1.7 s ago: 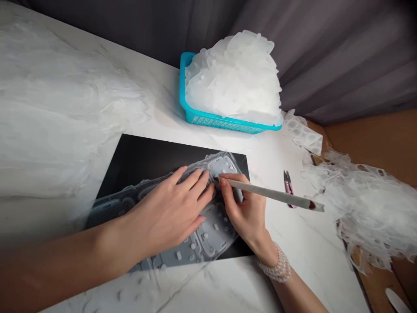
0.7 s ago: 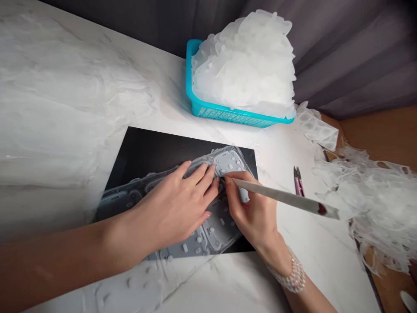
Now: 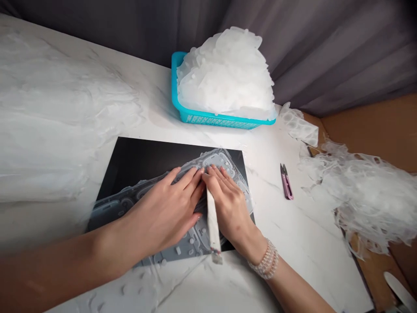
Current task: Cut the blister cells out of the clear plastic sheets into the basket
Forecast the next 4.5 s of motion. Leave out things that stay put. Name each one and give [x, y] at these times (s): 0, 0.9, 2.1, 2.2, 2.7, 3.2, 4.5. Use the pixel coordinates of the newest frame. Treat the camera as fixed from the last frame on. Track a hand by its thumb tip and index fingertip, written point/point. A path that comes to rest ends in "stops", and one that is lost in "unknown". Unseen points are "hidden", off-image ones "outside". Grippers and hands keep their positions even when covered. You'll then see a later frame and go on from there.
craft knife with white wrapped handle: [212, 217] outside [270, 194] [272, 191] [317, 234] [262, 243] [317, 26]
clear plastic blister sheet: [163, 230] [163, 230] [168, 228] [168, 227] [168, 238] stops
translucent blister cell: [218, 163] [249, 179] [210, 185] [210, 182] [214, 189] [211, 183] [264, 81]
left hand: [202, 210]/[205, 183] [213, 160]/[224, 186] [222, 184]/[206, 202] [223, 180]/[217, 192] [231, 183]/[234, 183] [220, 174]/[229, 180] [225, 183]/[236, 185]
right hand: [211, 186]/[200, 179] [287, 189]/[281, 186] [252, 167]/[266, 182] [256, 162]/[269, 179] [246, 185]/[274, 199] [233, 212]/[253, 233] [283, 31]/[284, 19]

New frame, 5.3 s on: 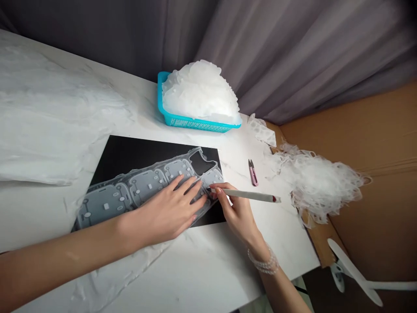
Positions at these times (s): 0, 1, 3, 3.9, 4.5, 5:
craft knife with white wrapped handle: [244, 195] [243, 212] [268, 239] [261, 227] [275, 233] [282, 231]
translucent blister cell: [212, 180] [212, 180] [189, 216] [200, 202] [204, 196] [204, 199]
left hand: [195, 213]/[207, 197] [196, 215]/[203, 195] [218, 179]/[224, 191] [218, 197]/[221, 205] [217, 183]/[226, 180] [217, 184]/[226, 180]
right hand: [218, 189]/[210, 188] [216, 198]/[209, 196] [228, 196]/[247, 206] [221, 193]/[242, 202] [236, 187]/[253, 203] [230, 195]/[251, 208]

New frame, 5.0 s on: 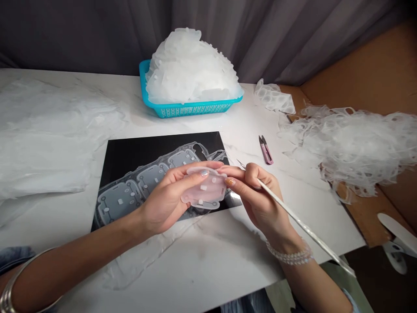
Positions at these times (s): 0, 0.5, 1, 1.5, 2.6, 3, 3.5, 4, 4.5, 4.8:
craft knife with white wrapped handle: [293, 216] [264, 229] [267, 230] [296, 211] [262, 121] [254, 99] [219, 157] [221, 139] [235, 127] [214, 165]
clear plastic blister sheet: [153, 207] [153, 207] [153, 207] [153, 207] [153, 207] [154, 204] [161, 204] [162, 200] [158, 200] [156, 211]
translucent blister cell: [205, 188] [200, 178] [213, 176] [218, 173] hidden hidden hidden hidden hidden hidden
left hand: [210, 171]/[221, 165] [201, 162]/[209, 153] [199, 153]/[213, 160] [207, 165]/[216, 166] [204, 194]/[219, 178] [195, 190]/[203, 171] [189, 172]/[190, 152] [189, 177]/[183, 151] [180, 201]/[175, 174] [177, 204]/[175, 177]
right hand: [228, 181]/[255, 192] [231, 191]/[253, 210] [231, 181]/[256, 205] [239, 170]/[263, 189] unknown

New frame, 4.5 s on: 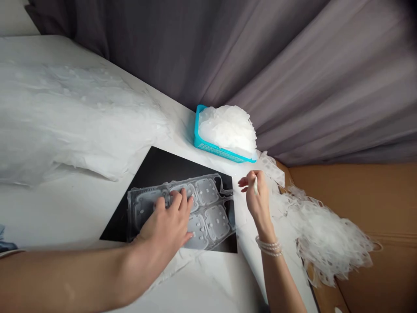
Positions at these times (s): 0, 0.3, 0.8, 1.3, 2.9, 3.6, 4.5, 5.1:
craft knife with white wrapped handle: [256, 184] [240, 208] [229, 210] [219, 236] [250, 226] [247, 224] [249, 239] [243, 238]
clear plastic blister sheet: [175, 217] [171, 229] [166, 229] [166, 230] [180, 236] [183, 234] [186, 236] [188, 235]
translucent blister cell: [207, 191] [207, 191] [207, 191] [207, 191] [201, 210] [201, 199] [201, 206] [201, 202]
left hand: [187, 226]/[192, 199] [184, 228]/[191, 201] [183, 243]/[192, 206] [180, 239]/[189, 204] [211, 207]/[203, 218] [211, 191]/[211, 197] [220, 203]/[216, 193] [218, 202]/[214, 196]
right hand: [253, 173]/[245, 177] [213, 195]/[207, 191] [200, 201]/[193, 199] [198, 211]/[189, 203] [215, 195]/[232, 208] [226, 191]/[239, 206] [218, 199]/[237, 212] [222, 199]/[238, 214]

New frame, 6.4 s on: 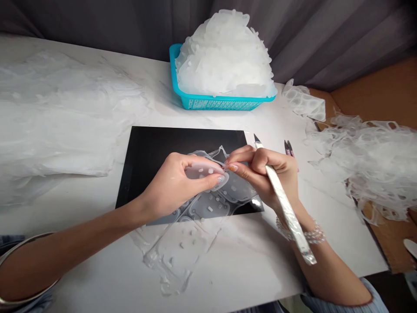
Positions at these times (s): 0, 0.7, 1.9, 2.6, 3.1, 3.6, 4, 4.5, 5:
craft knife with white wrapped handle: [284, 202] [253, 173] [328, 214] outside [316, 189] [271, 142] [270, 137] [279, 170] [275, 178]
clear plastic blister sheet: [190, 210] [195, 202] [197, 197] [197, 197] [190, 200] [186, 198] [188, 194] stops
translucent blister cell: [206, 173] [213, 187] [215, 184] outside hidden hidden hidden hidden hidden
left hand: [226, 175]/[226, 177] [233, 188]/[241, 187] [229, 183]/[244, 169] unknown
right hand: [231, 165]/[269, 181] [240, 150]/[253, 162] [248, 181]/[290, 195] outside [307, 164]/[322, 174] [247, 137]/[260, 135] [268, 135]/[277, 127] [242, 167]/[229, 165] [237, 178]/[226, 178]

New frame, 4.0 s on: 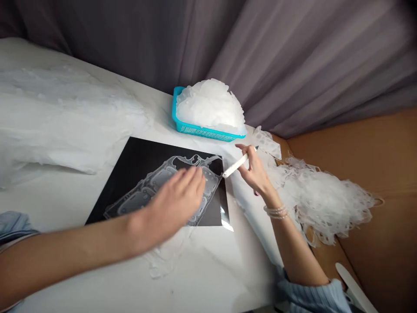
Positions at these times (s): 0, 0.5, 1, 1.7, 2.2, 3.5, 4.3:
craft knife with white wrapped handle: [237, 163] [238, 187] [236, 193] [234, 219] [219, 229] [256, 201] [249, 196]
clear plastic blister sheet: [166, 202] [165, 203] [165, 205] [166, 207] [162, 207] [167, 204] [171, 209]
translucent blister cell: [208, 181] [208, 181] [208, 181] [208, 181] [208, 181] [207, 194] [198, 187]
left hand: [193, 191]/[203, 174] [201, 231]/[201, 201] [200, 224]/[201, 196] [200, 224]/[197, 195] [198, 226]/[196, 195] [217, 194]/[216, 208] [199, 179]/[207, 178]
right hand: [236, 162]/[242, 157] [214, 182]/[205, 180] [210, 192]/[201, 190] [210, 201]/[199, 196] [203, 200]/[192, 193] [216, 183]/[233, 188] [231, 177]/[245, 184]

